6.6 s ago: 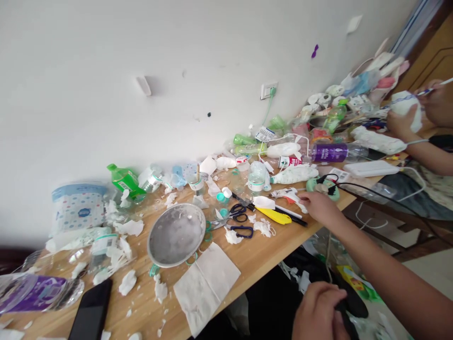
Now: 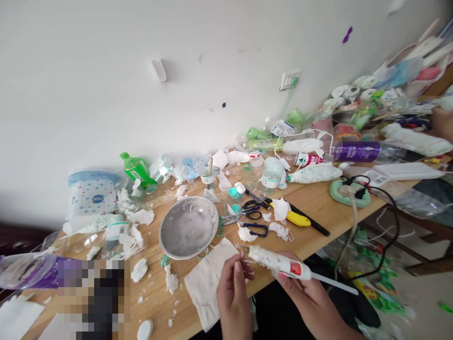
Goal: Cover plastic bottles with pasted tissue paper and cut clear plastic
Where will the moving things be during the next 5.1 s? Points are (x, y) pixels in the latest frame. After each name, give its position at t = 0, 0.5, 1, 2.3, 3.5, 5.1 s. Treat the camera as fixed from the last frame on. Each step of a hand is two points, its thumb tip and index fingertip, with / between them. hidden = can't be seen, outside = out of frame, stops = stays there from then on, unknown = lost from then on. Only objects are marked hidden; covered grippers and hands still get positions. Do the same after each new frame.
white hot glue gun: (282, 264) (280, 302) hidden (270, 323) (272, 322) (264, 303)
small clear plastic piece: hidden hidden (219, 288) (222, 303) (221, 311) hidden
left hand: (238, 262)/(245, 258) (216, 287)/(216, 277) (218, 292)/(217, 288) (224, 301)/(229, 302) (221, 302)/(223, 316) unknown
right hand: (277, 269)/(270, 259) (293, 303)/(275, 281) unknown

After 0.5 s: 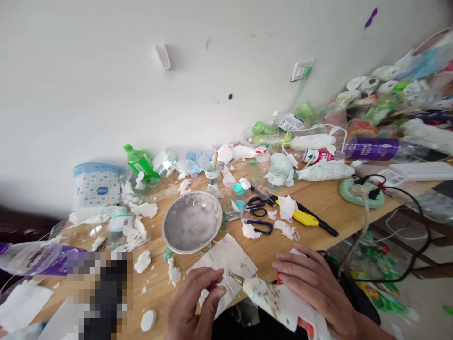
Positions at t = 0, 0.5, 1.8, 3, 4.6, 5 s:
white hot glue gun: (287, 304) hidden (275, 324) (278, 324) (270, 303) (273, 285)
small clear plastic piece: hidden (222, 286) (225, 300) (224, 308) hidden (226, 292)
left hand: (220, 285)/(220, 275) (222, 290)/(221, 285) (227, 298)/(232, 299) (224, 299)/(226, 313) unknown

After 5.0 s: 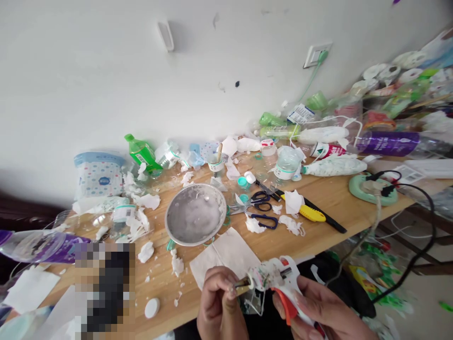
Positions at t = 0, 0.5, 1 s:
white hot glue gun: (280, 280) (291, 269) (300, 244)
small clear plastic piece: (231, 286) (238, 270) (222, 267)
left hand: (231, 286)/(232, 291) (245, 271)/(243, 277) (224, 272)/(223, 274)
right hand: (293, 293)/(285, 304) (294, 284)/(287, 285) (306, 254)/(305, 265)

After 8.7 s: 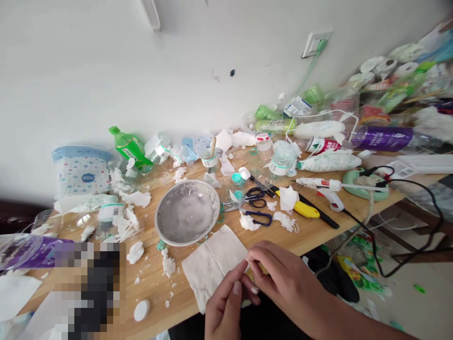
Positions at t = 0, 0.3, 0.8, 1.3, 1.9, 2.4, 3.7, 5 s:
left hand: (239, 282)/(245, 264) (226, 273)/(229, 250) (244, 294)/(232, 265) (244, 296)/(244, 275) (249, 293)/(262, 282) (236, 282)/(219, 255) (238, 294)/(240, 276) (228, 291)/(209, 262)
right hand: (256, 260)/(251, 267) (263, 266)/(251, 263) (258, 262)/(249, 261) (250, 262)/(244, 267) (251, 263)/(249, 273) (250, 260)/(247, 266) (252, 264)/(249, 273) (249, 266)/(240, 268)

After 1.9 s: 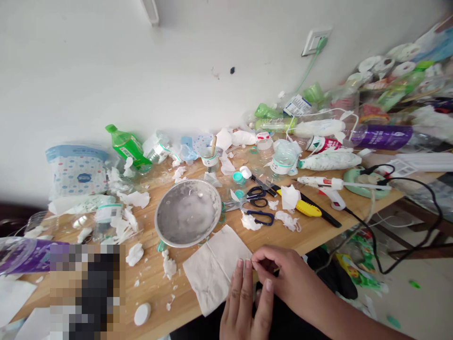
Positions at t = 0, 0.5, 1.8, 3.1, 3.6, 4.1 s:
left hand: (253, 295)/(267, 283) (239, 283)/(222, 256) (242, 296)/(245, 278) (232, 293)/(211, 263) (228, 288)/(202, 261) (226, 277)/(206, 254)
right hand: (255, 264)/(253, 274) (253, 260)/(251, 267) (256, 265)/(253, 274) (253, 267)/(244, 269) (253, 266)/(246, 272) (253, 264)/(252, 269)

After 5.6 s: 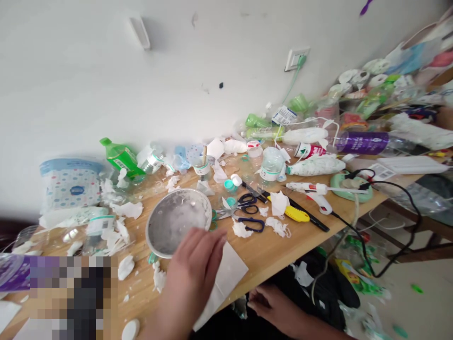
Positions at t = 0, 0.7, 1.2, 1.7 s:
left hand: (225, 246)/(231, 237) (224, 202)/(226, 203) (228, 207)/(230, 203) (230, 206)/(230, 203)
right hand: (250, 308)/(253, 309) (236, 282)/(240, 290) (248, 264)/(254, 285) (239, 266)/(241, 280)

